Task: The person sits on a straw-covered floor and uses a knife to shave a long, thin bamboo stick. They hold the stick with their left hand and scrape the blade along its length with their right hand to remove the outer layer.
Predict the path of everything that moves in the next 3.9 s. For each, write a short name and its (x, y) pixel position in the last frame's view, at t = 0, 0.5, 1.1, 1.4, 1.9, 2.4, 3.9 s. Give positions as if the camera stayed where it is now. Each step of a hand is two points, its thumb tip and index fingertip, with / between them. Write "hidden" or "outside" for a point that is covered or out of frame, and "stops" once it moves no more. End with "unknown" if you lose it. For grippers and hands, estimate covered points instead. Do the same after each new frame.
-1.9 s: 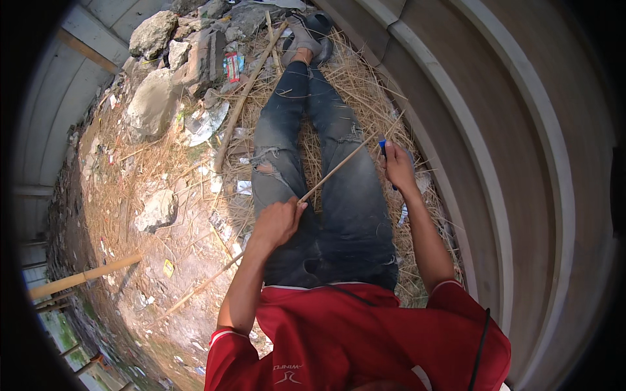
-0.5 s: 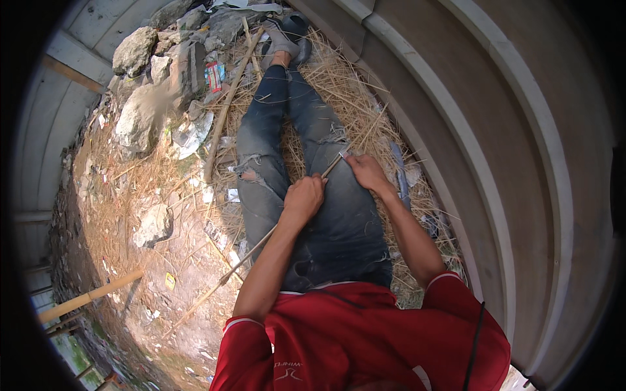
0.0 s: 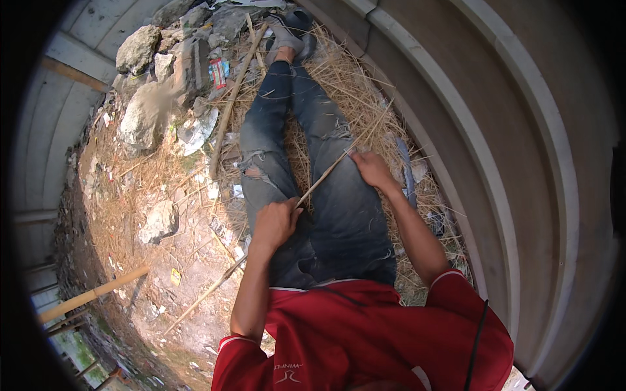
left hand: (301, 208)/(295, 203) (308, 196)/(306, 195) (308, 196)/(307, 194) (307, 195)/(307, 193) (311, 195)/(309, 195) stops
right hand: (352, 152)/(357, 166) (355, 151)/(357, 167) (357, 151)/(362, 164) (358, 150)/(359, 155) (360, 149)/(357, 165) (356, 147)/(358, 149) (355, 148)/(351, 158)

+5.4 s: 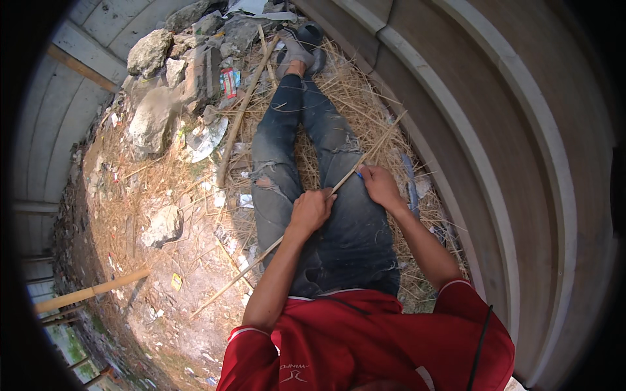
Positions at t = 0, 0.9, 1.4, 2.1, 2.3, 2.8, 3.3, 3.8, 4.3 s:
long thin bamboo strip: (311, 212) (318, 211) (322, 203) (322, 206) (323, 204) (316, 206) (320, 199) (318, 203) (317, 205)
blue-handled utility knife: (361, 174) (353, 179) (356, 182) (358, 173) (344, 186) (363, 170) (361, 162) (362, 165) (375, 155)
left hand: (333, 196)/(330, 196) (321, 213)/(320, 206) (333, 199)/(330, 195) (330, 202)/(330, 197) (333, 199)/(333, 190) (316, 226)/(304, 206) (332, 176)/(327, 176) (180, 175)/(173, 181) (309, 219)/(309, 214)
right hand: (362, 166)/(363, 177) (354, 174)/(357, 183) (353, 170)/(352, 181) (359, 168)/(361, 175) (345, 180)/(352, 186) (357, 166)/(361, 175) (350, 163)/(360, 167) (349, 165)/(359, 167) (374, 153)/(375, 153)

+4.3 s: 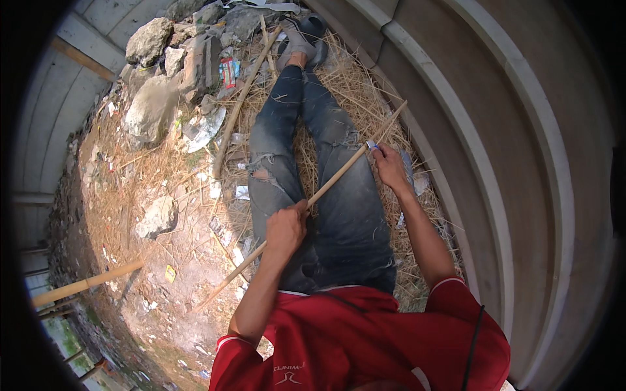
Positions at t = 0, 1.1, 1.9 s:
blue-handled utility knife: (375, 150) (372, 170) (371, 161)
left hand: (305, 213)/(306, 207) (295, 219)/(304, 206) (291, 225)/(301, 209)
right hand: (374, 148)/(374, 148) (369, 158)/(368, 171) (370, 155)/(369, 164)

